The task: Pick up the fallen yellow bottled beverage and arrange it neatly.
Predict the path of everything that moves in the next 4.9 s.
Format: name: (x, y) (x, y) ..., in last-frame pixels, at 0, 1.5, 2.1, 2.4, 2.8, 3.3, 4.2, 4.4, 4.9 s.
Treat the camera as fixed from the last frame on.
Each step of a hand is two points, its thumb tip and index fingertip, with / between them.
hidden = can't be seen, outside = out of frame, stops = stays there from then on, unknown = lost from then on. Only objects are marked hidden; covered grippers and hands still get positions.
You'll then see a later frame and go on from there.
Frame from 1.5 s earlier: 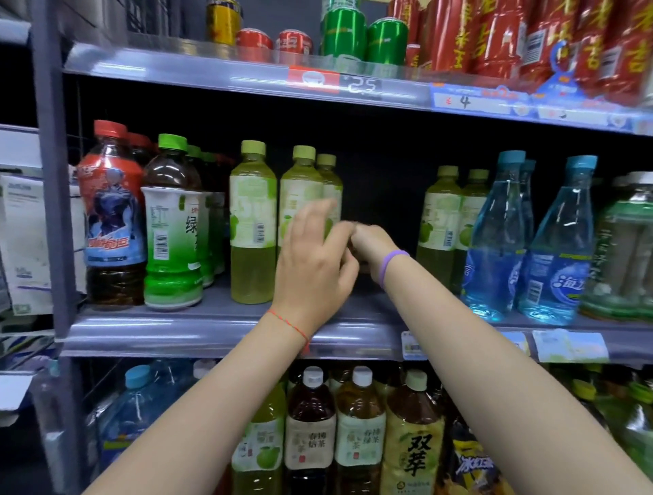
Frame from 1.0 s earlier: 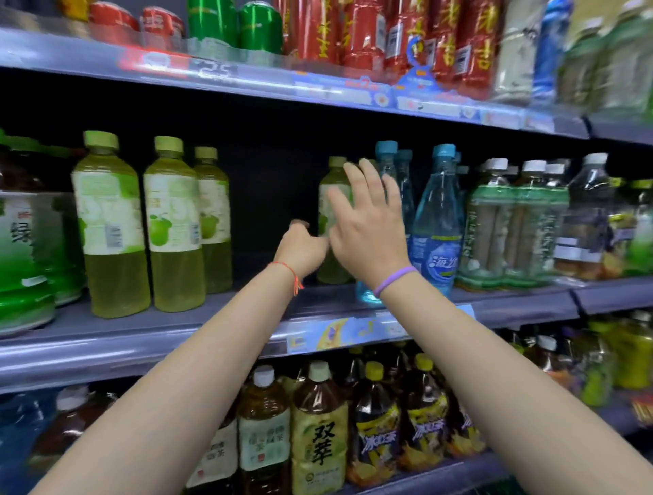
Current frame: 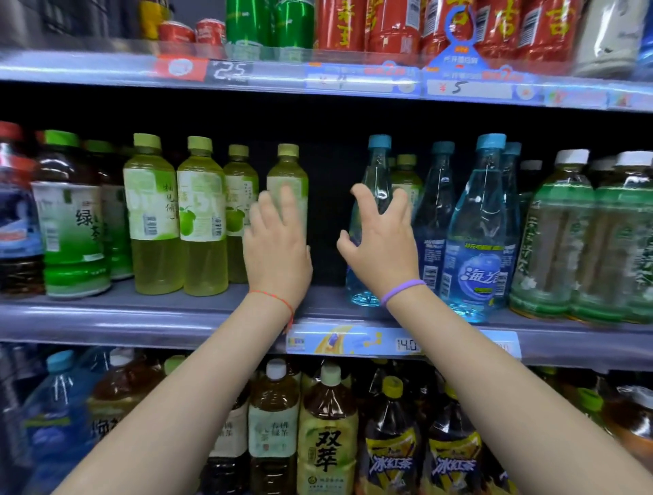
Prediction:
yellow-green plum drink bottle: (288, 214) (273, 213) stops
yellow-green plum drink bottle: (406, 212) (406, 212) (406, 212) (404, 216) (391, 215) (365, 220) (289, 221) stops
yellow-green plum drink bottle: hidden (382, 212) (382, 212) (382, 212) (382, 212) (382, 212) (382, 212) (381, 214) (363, 216)
blue drink bottle: (373, 221) (433, 219) stops
left hand: (302, 240)/(284, 186) (355, 212)/(369, 222) (382, 205)/(391, 200) (414, 178)/(413, 158) (410, 184)/(402, 168) (387, 191)/(373, 176) (308, 217)/(301, 168) (306, 213)/(299, 169) (305, 212)/(299, 171)
right hand: (349, 231)/(357, 191) (359, 210)/(397, 197) (380, 217)/(384, 217) (401, 258)/(391, 252) (402, 258)/(388, 252) (363, 234)/(386, 212) (342, 235)/(371, 217) (349, 223)/(394, 211) (343, 225)/(382, 222)

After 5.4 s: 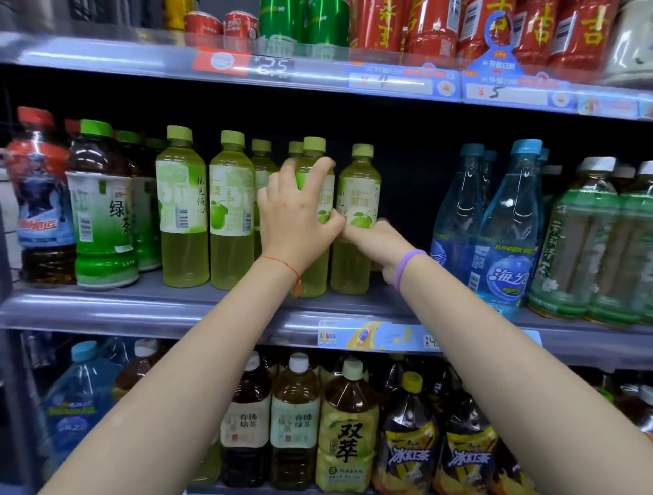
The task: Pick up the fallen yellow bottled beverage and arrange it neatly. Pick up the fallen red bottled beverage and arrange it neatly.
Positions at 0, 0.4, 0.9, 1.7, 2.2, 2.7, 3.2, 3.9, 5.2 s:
yellow-green plum drink bottle: (312, 217) (265, 217) stops
yellow-green plum drink bottle: (357, 219) (317, 221) (308, 221) stops
blue drink bottle: (459, 219) (459, 219) (459, 219) (457, 225) (448, 223) (431, 222) (417, 220) (394, 217) hidden
blue drink bottle: (509, 231) (509, 231) (509, 231) (499, 230) (480, 229) (454, 226) (427, 225) (407, 225) (416, 224)
blue drink bottle: (483, 216) (483, 216) (483, 216) (483, 216) (483, 216) (471, 222) (466, 221) (457, 220) hidden
blue drink bottle: (534, 225) (534, 225) (534, 225) (534, 225) (514, 226) (491, 226) (463, 224) (438, 222) (452, 225)
left hand: (328, 212)/(322, 165) (282, 210)/(282, 160) (400, 237)/(407, 236) (519, 238)/(446, 196) (509, 247)/(442, 189) (491, 246)/(436, 189) (457, 233)/(408, 195) (452, 228)/(394, 200) (579, 273)/(531, 238)
right hand: (325, 219)/(350, 222) (288, 234)/(316, 231) (442, 238)/(460, 202) (509, 252)/(525, 210) (496, 252)/(521, 224) (516, 222)/(488, 236) (487, 225)/(455, 239) (461, 215)/(430, 228) outside

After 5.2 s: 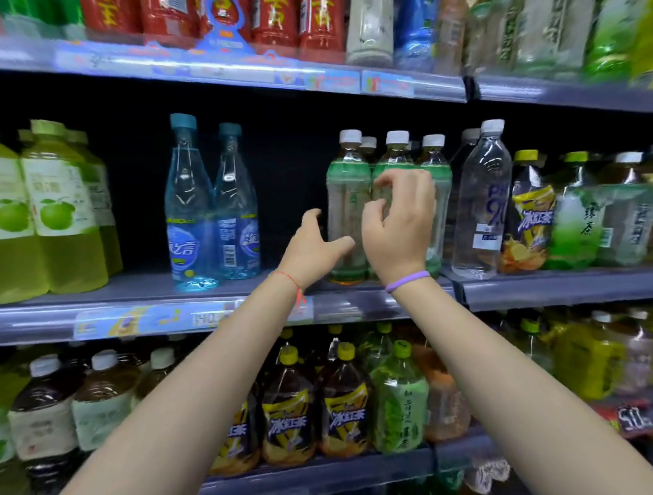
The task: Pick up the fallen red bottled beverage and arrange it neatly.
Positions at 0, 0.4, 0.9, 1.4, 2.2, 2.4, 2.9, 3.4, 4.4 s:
white-capped jasmine tea bottle: (349, 207) (327, 206) (291, 209) (274, 209) stops
white-capped jasmine tea bottle: (396, 208) (392, 206) (362, 208) (315, 209) stops
white-capped jasmine tea bottle: (432, 207) (432, 207) (432, 207) (432, 207) (421, 207) (415, 207) (395, 207) (393, 207) (419, 207)
white-capped jasmine tea bottle: (367, 204) (367, 204) (367, 204) (367, 204) (359, 204) (337, 205) (328, 205) stops
white-capped jasmine tea bottle: hidden hidden hidden hidden hidden (374, 202) (374, 202) (351, 201) (334, 200)
left hand: (351, 238)/(324, 210) (350, 239)/(304, 209) (316, 246)/(263, 206) (292, 254)/(270, 225) (379, 247)/(372, 237) (375, 238)/(366, 237) (396, 191)/(382, 202) (376, 194)/(403, 205) (392, 201)/(409, 209)
right hand: (386, 203)/(387, 186) (388, 227)/(410, 195) (354, 238)/(380, 221) (309, 264)/(327, 257) (411, 242)/(433, 232) (403, 242)/(421, 239) (402, 242)/(402, 240) (385, 248)/(408, 224) (402, 241)/(426, 209)

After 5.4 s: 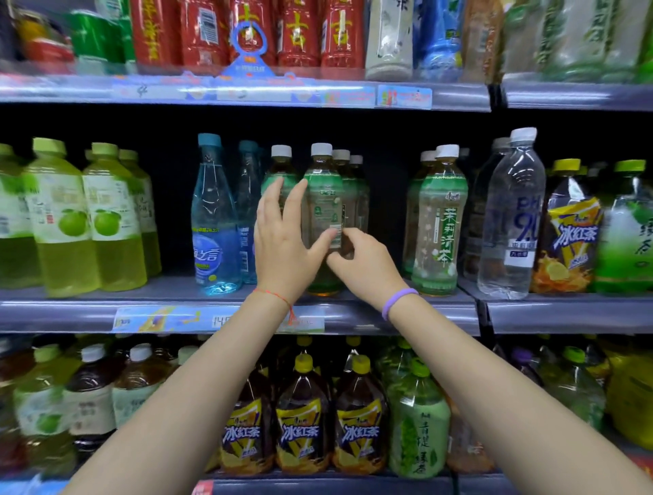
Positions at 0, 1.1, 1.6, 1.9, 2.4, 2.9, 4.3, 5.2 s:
white-capped jasmine tea bottle: (281, 217) (301, 215) stops
white-capped jasmine tea bottle: (322, 219) (270, 217) stops
white-capped jasmine tea bottle: (345, 216) (350, 217) (383, 218) stops
white-capped jasmine tea bottle: (357, 211) (357, 211) (357, 211) (352, 213) (356, 214) hidden hidden (374, 215)
left hand: (330, 228)/(299, 185) (325, 249)/(333, 237) (349, 241)/(344, 240) (357, 234)/(335, 228) (365, 243)/(359, 241) (374, 208)/(392, 225) (425, 202)/(407, 218) (427, 222)/(428, 221)
right hand: (325, 254)/(330, 246) (332, 248)/(363, 238) (370, 252)/(398, 229) (373, 254)/(405, 226) (366, 255)/(404, 220) (362, 255)/(408, 214) (473, 211)/(456, 224) (462, 206)/(462, 194)

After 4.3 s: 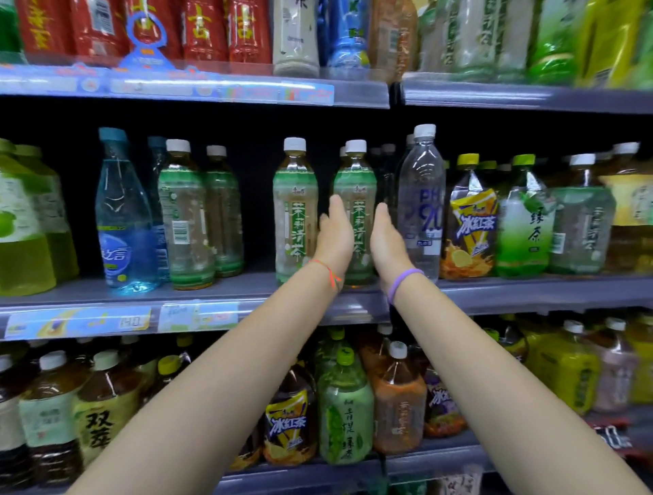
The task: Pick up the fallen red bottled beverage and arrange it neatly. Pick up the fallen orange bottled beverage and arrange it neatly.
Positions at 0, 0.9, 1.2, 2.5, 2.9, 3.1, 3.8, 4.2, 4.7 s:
blue drink bottle: (123, 211) (123, 211) (123, 211) (123, 211) (123, 211) (123, 211) (123, 211) (126, 213) (150, 212)
blue drink bottle: (159, 208) (159, 208) (159, 208) (159, 208) (159, 208) (159, 208) (159, 208) (159, 208) (142, 211)
white-capped jasmine tea bottle: (221, 211) (221, 211) (221, 211) (208, 213) (214, 212) (216, 212) (227, 210) stops
white-capped jasmine tea bottle: (185, 214) (185, 214) (185, 214) (217, 215) (222, 217) (223, 217) (232, 214) stops
left hand: (336, 195)/(329, 212) (333, 214)/(340, 214) (207, 217)/(198, 194) (186, 217)/(204, 213) (202, 211)/(226, 222) (208, 216)/(218, 228) (156, 219)/(169, 204) (102, 224)/(119, 241) (120, 213)/(149, 223)
right hand: (381, 203)/(373, 216) (363, 199)/(370, 188) (262, 222)/(253, 228) (203, 213)/(232, 222) (235, 199)/(242, 217) (240, 201)/(244, 219) (187, 222)/(188, 187) (108, 246)/(162, 221) (111, 235)/(162, 217)

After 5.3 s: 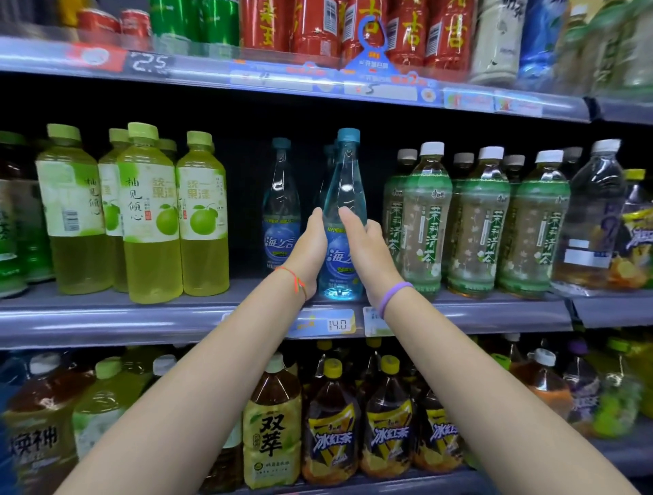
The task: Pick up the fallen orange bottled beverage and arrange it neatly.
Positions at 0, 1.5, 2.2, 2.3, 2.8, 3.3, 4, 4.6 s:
blue drink bottle: (281, 210) (268, 211) (240, 212) (241, 211) (242, 211) (243, 211) (259, 213) (294, 214)
blue drink bottle: (345, 215) (358, 214) stops
blue drink bottle: hidden (324, 209) (324, 209) (324, 209) (322, 209) (312, 209) (292, 212) hidden
blue drink bottle: (328, 215) (349, 211) stops
left hand: (323, 209)/(347, 226) (218, 239)/(223, 204) (259, 239)/(244, 183) (255, 231)/(249, 183) (255, 232)/(254, 194) (256, 231)/(257, 192) (267, 243)/(232, 202) (285, 257)/(265, 208)
right hand: (343, 209)/(352, 219) (240, 227)/(283, 225) (299, 217)/(301, 175) (301, 210)/(303, 167) (308, 202)/(317, 171) (309, 196)/(303, 183) (304, 191)/(289, 158) (287, 243)/(311, 222)

